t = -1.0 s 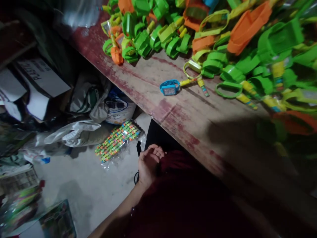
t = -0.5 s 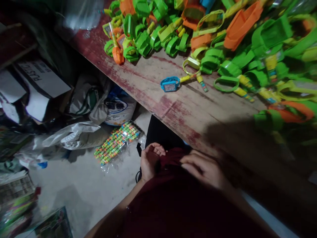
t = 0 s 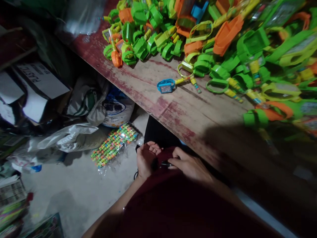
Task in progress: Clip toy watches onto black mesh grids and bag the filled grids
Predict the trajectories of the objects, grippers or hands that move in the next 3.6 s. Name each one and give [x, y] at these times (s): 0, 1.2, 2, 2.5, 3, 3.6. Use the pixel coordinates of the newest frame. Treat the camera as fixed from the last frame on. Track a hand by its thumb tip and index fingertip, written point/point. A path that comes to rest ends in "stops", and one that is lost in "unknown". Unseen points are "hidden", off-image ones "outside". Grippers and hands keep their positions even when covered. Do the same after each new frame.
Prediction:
right hand: [172, 161]/[173, 163] [181, 175]/[175, 169] [177, 172]/[174, 167] [178, 172]/[174, 166] [185, 180]/[177, 170] [187, 179]/[182, 174]

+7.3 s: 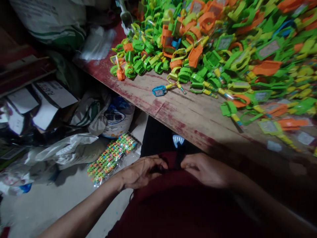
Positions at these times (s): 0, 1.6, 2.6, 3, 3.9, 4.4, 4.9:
left hand: [161, 177]/[168, 174] [146, 147]/[146, 147] [174, 148]/[176, 141] [177, 145]/[175, 145] [170, 171]/[171, 167] [174, 169]/[171, 169] [174, 166]/[173, 166]
right hand: [187, 169]/[184, 177] [222, 194]/[214, 197] [200, 155]/[200, 150] [213, 179]/[206, 175] [185, 150]/[182, 154] [187, 170]/[183, 173] [175, 169]/[173, 164]

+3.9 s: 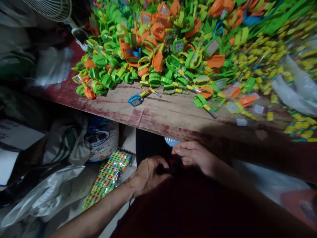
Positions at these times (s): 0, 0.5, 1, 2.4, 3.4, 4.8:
left hand: [168, 176]/[168, 172] [170, 173]/[168, 173] [170, 170]/[169, 170] [169, 169]/[166, 175] [168, 161]/[168, 167] [168, 169]/[173, 166]
right hand: [174, 152]/[174, 156] [182, 170]/[180, 173] [171, 173]/[169, 167] [173, 166]/[173, 165] [176, 169]/[175, 165] [178, 163]/[173, 168]

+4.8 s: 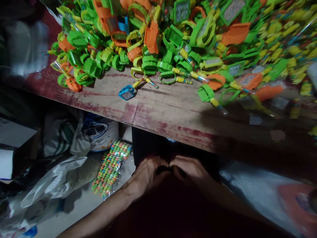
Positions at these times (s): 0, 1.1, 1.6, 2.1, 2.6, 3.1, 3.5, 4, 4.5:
left hand: [165, 172]/[170, 168] [166, 168]/[173, 170] [168, 171]/[171, 173] [173, 172]/[176, 178] [177, 168]/[173, 165] [180, 167]/[172, 168] [183, 165]/[172, 166] [179, 170]/[174, 168] [183, 170]/[179, 160]
right hand: [176, 168]/[169, 172] [174, 164]/[172, 173] [175, 172]/[169, 174] [175, 165]/[175, 174] [180, 163]/[176, 167] [181, 164]/[177, 168] [194, 176]/[188, 173] [195, 173]/[194, 167] [189, 173]/[193, 180]

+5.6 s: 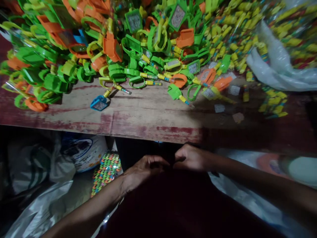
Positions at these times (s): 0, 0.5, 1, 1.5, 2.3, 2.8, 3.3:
right hand: [174, 169]/[178, 171] [173, 169]/[185, 171] [175, 166]/[180, 169] [175, 168]/[175, 172] [173, 157]/[175, 165] [175, 153]/[175, 161] [190, 154]/[188, 161]

